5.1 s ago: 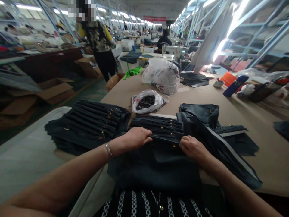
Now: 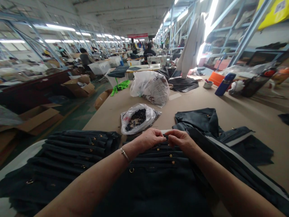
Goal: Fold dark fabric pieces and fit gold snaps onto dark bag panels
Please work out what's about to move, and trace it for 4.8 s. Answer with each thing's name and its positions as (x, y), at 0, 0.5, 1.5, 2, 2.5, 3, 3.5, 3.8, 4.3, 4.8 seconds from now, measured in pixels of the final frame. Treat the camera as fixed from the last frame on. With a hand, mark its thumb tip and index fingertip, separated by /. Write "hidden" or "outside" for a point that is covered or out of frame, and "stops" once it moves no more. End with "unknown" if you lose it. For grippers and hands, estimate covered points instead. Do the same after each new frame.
handful of small black and gold fasteners: (163, 138) (164, 132) (162, 130) (162, 129) (165, 135) (166, 138) (165, 137) (163, 134) (160, 137) (162, 138)
left hand: (168, 141)/(163, 142) (165, 133)/(162, 135) unknown
right hand: (168, 136)/(166, 135) (170, 133)/(168, 134) (171, 137)/(168, 138) (166, 129)/(163, 129) (169, 135)/(170, 137) (173, 141)/(170, 142) (173, 142)/(170, 142) (170, 138)/(169, 140) (162, 141)/(163, 139) (171, 134)/(171, 133)

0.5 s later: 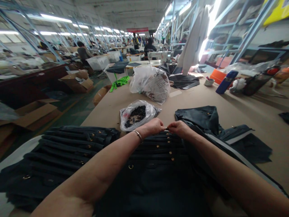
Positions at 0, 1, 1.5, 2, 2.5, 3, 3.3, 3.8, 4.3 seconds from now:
handful of small black and gold fasteners: (163, 129) (162, 127) (161, 126) (164, 132) (166, 135) (165, 134) (163, 131) (160, 134) (161, 135)
right hand: (169, 130)/(167, 131) (170, 134)/(168, 135) (166, 126)/(163, 126) (169, 132)/(170, 134) (172, 138)/(169, 139) (172, 139)/(170, 139) (169, 135)/(169, 137) (162, 138)/(162, 136) (171, 132)/(171, 130)

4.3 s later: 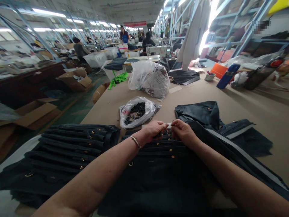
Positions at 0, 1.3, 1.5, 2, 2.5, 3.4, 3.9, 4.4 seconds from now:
handful of small black and gold fasteners: (162, 131) (165, 133) (166, 134) (165, 133) (165, 134) (156, 138) (156, 141) (156, 141)
left hand: (171, 124)/(166, 129) (164, 135)/(163, 137) (164, 136)/(164, 138) (162, 136)/(162, 139) (162, 136)/(162, 138) (160, 127)/(161, 134) (157, 141)/(154, 144) (154, 143)/(153, 146)
right hand: (171, 127)/(171, 126) (173, 139)/(170, 138) (173, 139)/(170, 139) (172, 138)/(171, 140) (171, 139)/(170, 140) (153, 143)/(155, 140) (159, 141)/(158, 143) (161, 142)/(158, 145)

